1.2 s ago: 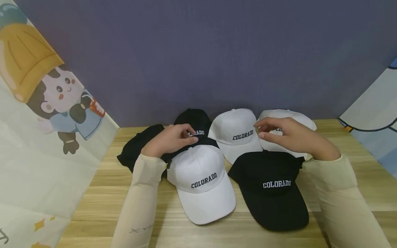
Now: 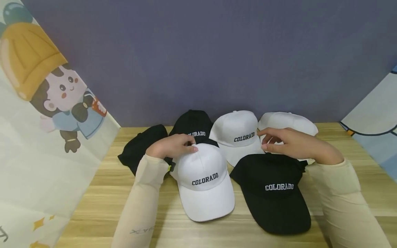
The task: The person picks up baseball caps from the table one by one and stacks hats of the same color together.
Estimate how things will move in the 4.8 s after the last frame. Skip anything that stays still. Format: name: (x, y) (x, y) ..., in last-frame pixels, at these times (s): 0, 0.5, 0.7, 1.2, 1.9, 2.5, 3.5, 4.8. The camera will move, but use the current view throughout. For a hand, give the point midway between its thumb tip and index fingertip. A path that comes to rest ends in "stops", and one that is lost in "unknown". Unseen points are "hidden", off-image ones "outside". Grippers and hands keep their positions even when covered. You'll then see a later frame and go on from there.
white COLORADO baseball cap: (203, 181) (201, 187) stops
white COLORADO baseball cap: (288, 126) (288, 126) (288, 126) (288, 126) (288, 126) (288, 126) hidden (277, 118)
left hand: (197, 151) (198, 154) (198, 154) (191, 155) (182, 159) stops
right hand: (263, 143) (267, 140) (265, 142) (249, 154) (267, 134) (299, 109) unknown

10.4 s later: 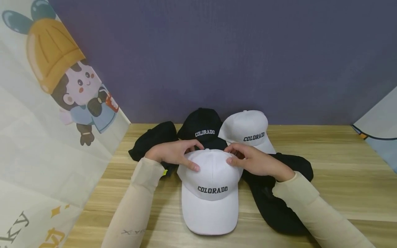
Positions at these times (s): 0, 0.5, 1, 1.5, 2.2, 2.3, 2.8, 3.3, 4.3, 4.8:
white COLORADO baseball cap: (247, 131) (247, 131) (247, 131) (247, 131) (247, 131) (247, 131) (249, 140) (248, 139) stops
right hand: (229, 158) (236, 153) (248, 142) (248, 129) (256, 113) (256, 113) (256, 113) (254, 111) (259, 111) (260, 109)

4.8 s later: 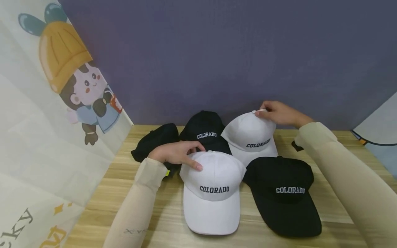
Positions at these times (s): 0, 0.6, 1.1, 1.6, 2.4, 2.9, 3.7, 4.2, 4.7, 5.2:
white COLORADO baseball cap: (251, 138) (262, 125) (255, 120) (247, 131) (231, 158) (222, 171) (217, 185) (216, 186) (214, 194) (214, 195)
left hand: (204, 161) (204, 161) (204, 161) (204, 161) (204, 160) (196, 143) (202, 161) (200, 163) stops
right hand: (262, 113) (267, 103) (275, 96) (274, 102) (263, 127) (246, 138) (229, 146) (227, 149) (227, 156) (226, 161)

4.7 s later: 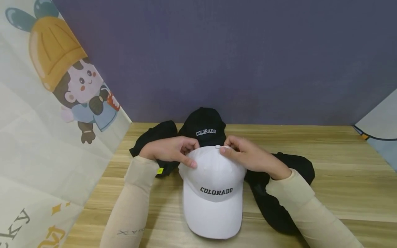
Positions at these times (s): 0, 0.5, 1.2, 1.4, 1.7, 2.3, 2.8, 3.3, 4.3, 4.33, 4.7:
plain black cap: (153, 136) (153, 136) (153, 136) (153, 136) (153, 136) (153, 136) (153, 136) (153, 136) (160, 145) (160, 144) (162, 138)
left hand: (197, 163) (197, 161) (200, 157) (203, 158) (204, 160) (201, 149) (179, 126) (153, 128) (147, 128) (147, 127) (148, 120)
right hand: (225, 152) (225, 158) (224, 158) (223, 158) (223, 159) (226, 161) (229, 159) (230, 160) (235, 155) stops

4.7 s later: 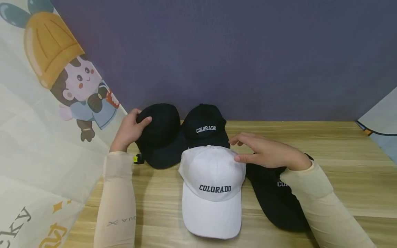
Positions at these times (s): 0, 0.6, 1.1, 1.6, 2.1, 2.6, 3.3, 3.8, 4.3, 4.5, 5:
plain black cap: (161, 136) (160, 126) (173, 116) (195, 110) (214, 118) (238, 130) (284, 173) (297, 192) (291, 190) stops
left hand: (147, 117) (152, 107) (161, 101) (165, 103) (172, 107) (200, 116) (251, 139) (276, 151) (282, 155) (283, 162) (290, 170)
right hand: (236, 151) (236, 151) (238, 143) (240, 134) (250, 131) (272, 138) (317, 179) (330, 204) (326, 207) stops

